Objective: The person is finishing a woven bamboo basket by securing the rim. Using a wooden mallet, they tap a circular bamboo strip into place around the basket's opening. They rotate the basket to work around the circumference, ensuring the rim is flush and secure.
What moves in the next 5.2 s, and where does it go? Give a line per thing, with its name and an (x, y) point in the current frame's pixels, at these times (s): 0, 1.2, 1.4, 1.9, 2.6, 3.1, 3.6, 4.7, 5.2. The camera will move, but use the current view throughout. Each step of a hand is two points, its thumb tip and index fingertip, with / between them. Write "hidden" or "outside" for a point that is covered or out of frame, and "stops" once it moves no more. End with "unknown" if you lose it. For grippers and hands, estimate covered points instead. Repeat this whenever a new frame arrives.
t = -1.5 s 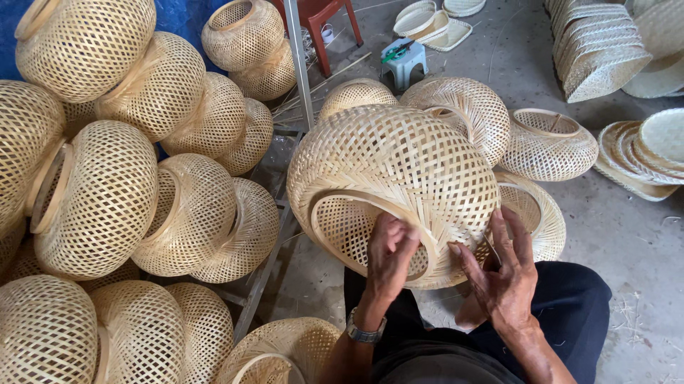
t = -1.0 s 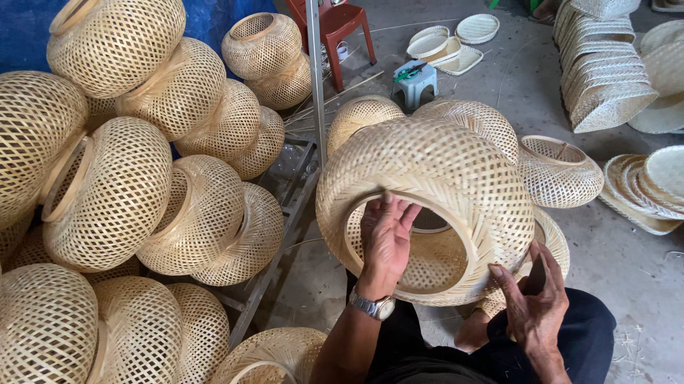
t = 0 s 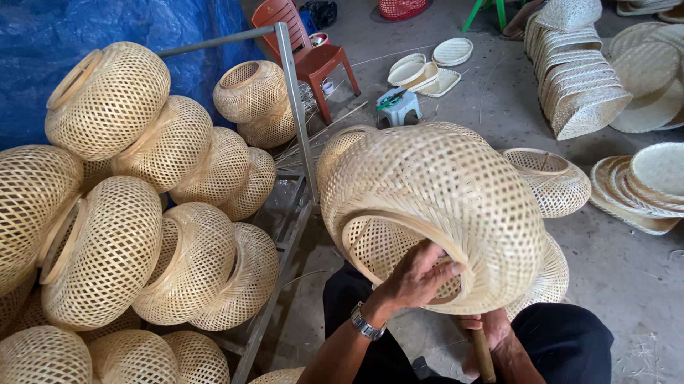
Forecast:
round woven bamboo basket: (433, 217) (417, 238) (411, 228) (405, 217) (442, 241) (432, 230) (393, 200) (405, 222) (407, 224)
knife with wooden handle: (480, 343) (528, 292) (520, 279) (512, 260) (514, 334) (496, 318) (494, 320) (471, 235) (473, 238)
left hand: (462, 269)/(464, 253) (339, 233)/(367, 216) (337, 233)/(364, 216) (341, 235)/(365, 220) (347, 252)/(365, 240) (374, 234)/(388, 227) (346, 215)/(358, 206) (380, 236)/(382, 228) (385, 237)/(386, 228)
right hand: (486, 281)/(464, 284) (515, 288)/(521, 251) (503, 273)/(512, 239) (496, 251)/(501, 223) (539, 279)/(520, 263) (503, 283)/(482, 279) (491, 289)/(476, 288) (452, 274)/(440, 235) (453, 275)/(445, 241)

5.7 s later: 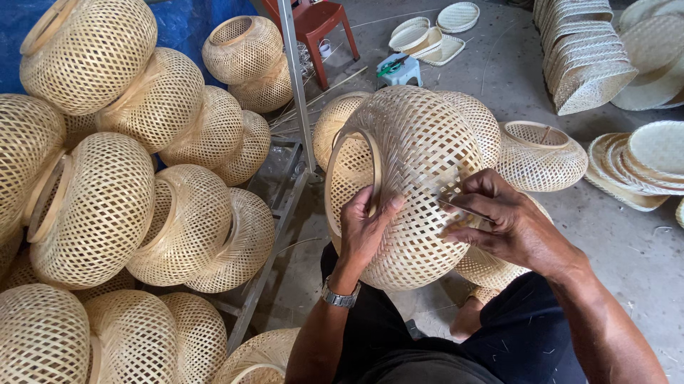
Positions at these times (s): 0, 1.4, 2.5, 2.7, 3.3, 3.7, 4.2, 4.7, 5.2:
round woven bamboo basket: (405, 187) (346, 173) (367, 171) (369, 172) (398, 190) (401, 191) (390, 194) (389, 199) (393, 199)
knife with wooden handle: (470, 212) (485, 280) (432, 279) (439, 278) (450, 226) (451, 229) (441, 246) (460, 241) (466, 238)
left hand: (399, 201)/(396, 193) (312, 203)/(318, 200) (333, 212)/(335, 199) (326, 211)/(336, 203) (343, 211)/(351, 213) (348, 212)/(355, 208) (366, 205)/(367, 208) (377, 201)/(375, 202) (385, 199)/(380, 196)
right hand: (449, 246)/(440, 209) (473, 266)/(454, 248) (415, 275)/(398, 214) (419, 274)/(399, 229) (424, 241)/(413, 224) (428, 240)/(417, 224) (430, 258)/(410, 238) (449, 241)/(419, 219) (454, 237)/(430, 217)

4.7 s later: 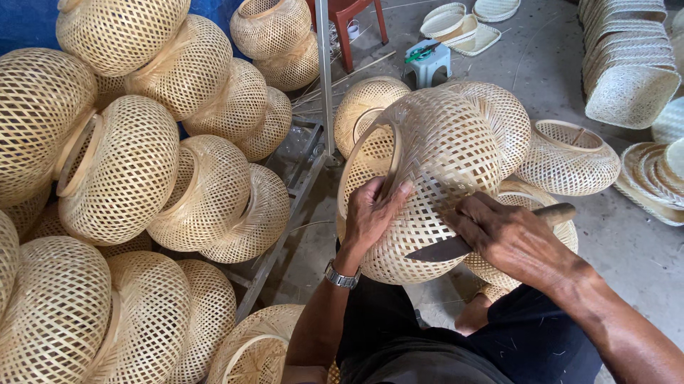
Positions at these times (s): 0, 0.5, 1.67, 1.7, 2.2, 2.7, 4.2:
round woven bamboo basket: (419, 187) (422, 186) (344, 158) (343, 158) (377, 169) (403, 177) (421, 148)
knife with wooden handle: (489, 235) (495, 233) (504, 299) (504, 299) (491, 223) (475, 217) (484, 291)
left hand: (406, 187)/(403, 188) (415, 186)/(408, 183) (316, 199)/(320, 207) (315, 200)/(319, 207) (343, 199)/(342, 210) (373, 198)/(370, 204) (345, 210)/(358, 184)
right hand: (478, 234)/(449, 209) (482, 231)/(459, 209) (475, 280)/(468, 286) (475, 280)/(468, 286) (462, 230)/(457, 217) (458, 228)/(450, 197) (510, 226)/(469, 228)

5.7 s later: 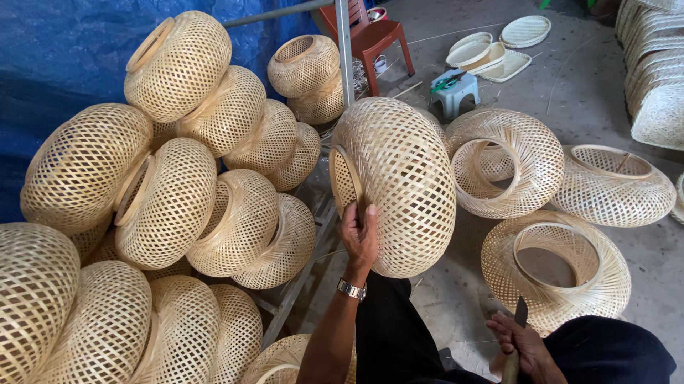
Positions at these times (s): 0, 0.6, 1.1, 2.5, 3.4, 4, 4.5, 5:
round woven bamboo basket: (393, 187) (407, 211) (404, 210) (403, 212) (404, 210) (427, 204) (402, 193) (350, 190)
knife with wooden handle: (515, 341) (473, 222) (466, 222) (455, 234) (445, 238) (529, 257) (528, 275) (523, 335)
left hand: (372, 208)/(370, 199) (397, 213)/(391, 218) (393, 211)/(384, 204) (409, 227)/(401, 221) (411, 226)/(404, 215) (380, 226)/(381, 210) (379, 240)/(370, 218) (362, 258)/(330, 228)
right hand: (499, 312)/(495, 316) (446, 256)/(439, 220) (440, 256)/(432, 218) (434, 263)/(427, 227) (430, 265)/(423, 227) (483, 259)/(492, 231) (494, 261)/(493, 251) (502, 321)/(493, 323)

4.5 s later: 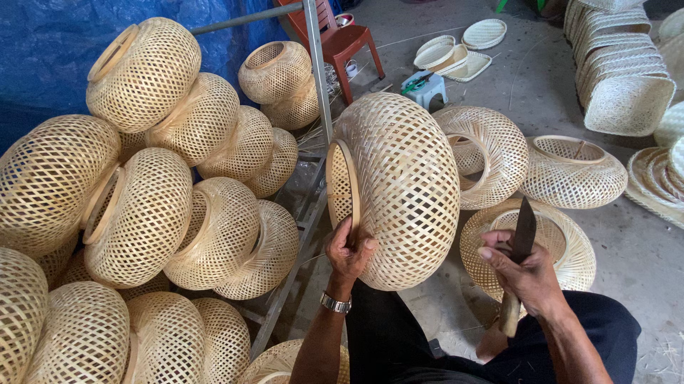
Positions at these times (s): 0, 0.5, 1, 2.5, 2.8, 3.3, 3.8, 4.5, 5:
round woven bamboo basket: (393, 191) (344, 191) (305, 285) outside outside outside (249, 358) stops
knife with wooden handle: (518, 265) (513, 324) (511, 290) (499, 314) (497, 313) (500, 304) (514, 315) (511, 315) (543, 278)
left hand: (373, 240)/(361, 218) (356, 259)/(323, 231) (288, 314)/(272, 284) outside outside outside (439, 377)/(424, 343) (460, 316)/(453, 294) (464, 307)/(460, 293)
right hand: (485, 253)/(483, 243) (492, 312)/(484, 315) (485, 272)/(483, 277) (455, 263)/(458, 269) (459, 265)/(460, 268) (469, 266)/(469, 265) (500, 289)/(495, 293) (499, 298)/(492, 293) (532, 261)/(522, 256)

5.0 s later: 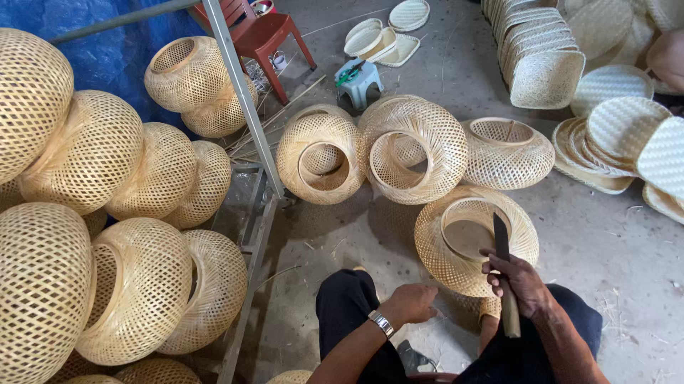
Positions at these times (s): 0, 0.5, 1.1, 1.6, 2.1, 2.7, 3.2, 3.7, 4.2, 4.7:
knife with wooden handle: (506, 274) (434, 292) (396, 309) (417, 304) (448, 291) (449, 296) (566, 267) (509, 296) (481, 300) (461, 291)
round woven bamboo basket: (476, 240) (476, 240) (439, 306) (429, 327) (417, 326) (431, 324) (439, 300) (408, 260) (325, 272) (305, 278)
left hand: (435, 312)/(430, 297) (446, 336)/(441, 322) (439, 350)/(431, 341) (441, 356)/(430, 350) (454, 348)/(438, 346) (447, 342)/(447, 322) (413, 270)/(409, 281) (345, 259)/(357, 249) (300, 270)/(306, 254) (295, 274)/(297, 251)
right hand: (494, 259)/(483, 253) (423, 276)/(415, 273) (384, 315)/(379, 311) (399, 302)/(396, 297) (440, 300)/(437, 290) (443, 299)/(442, 296) (550, 257)/(528, 253) (489, 293)/(472, 292) (471, 298)/(460, 297) (443, 272)/(429, 267)

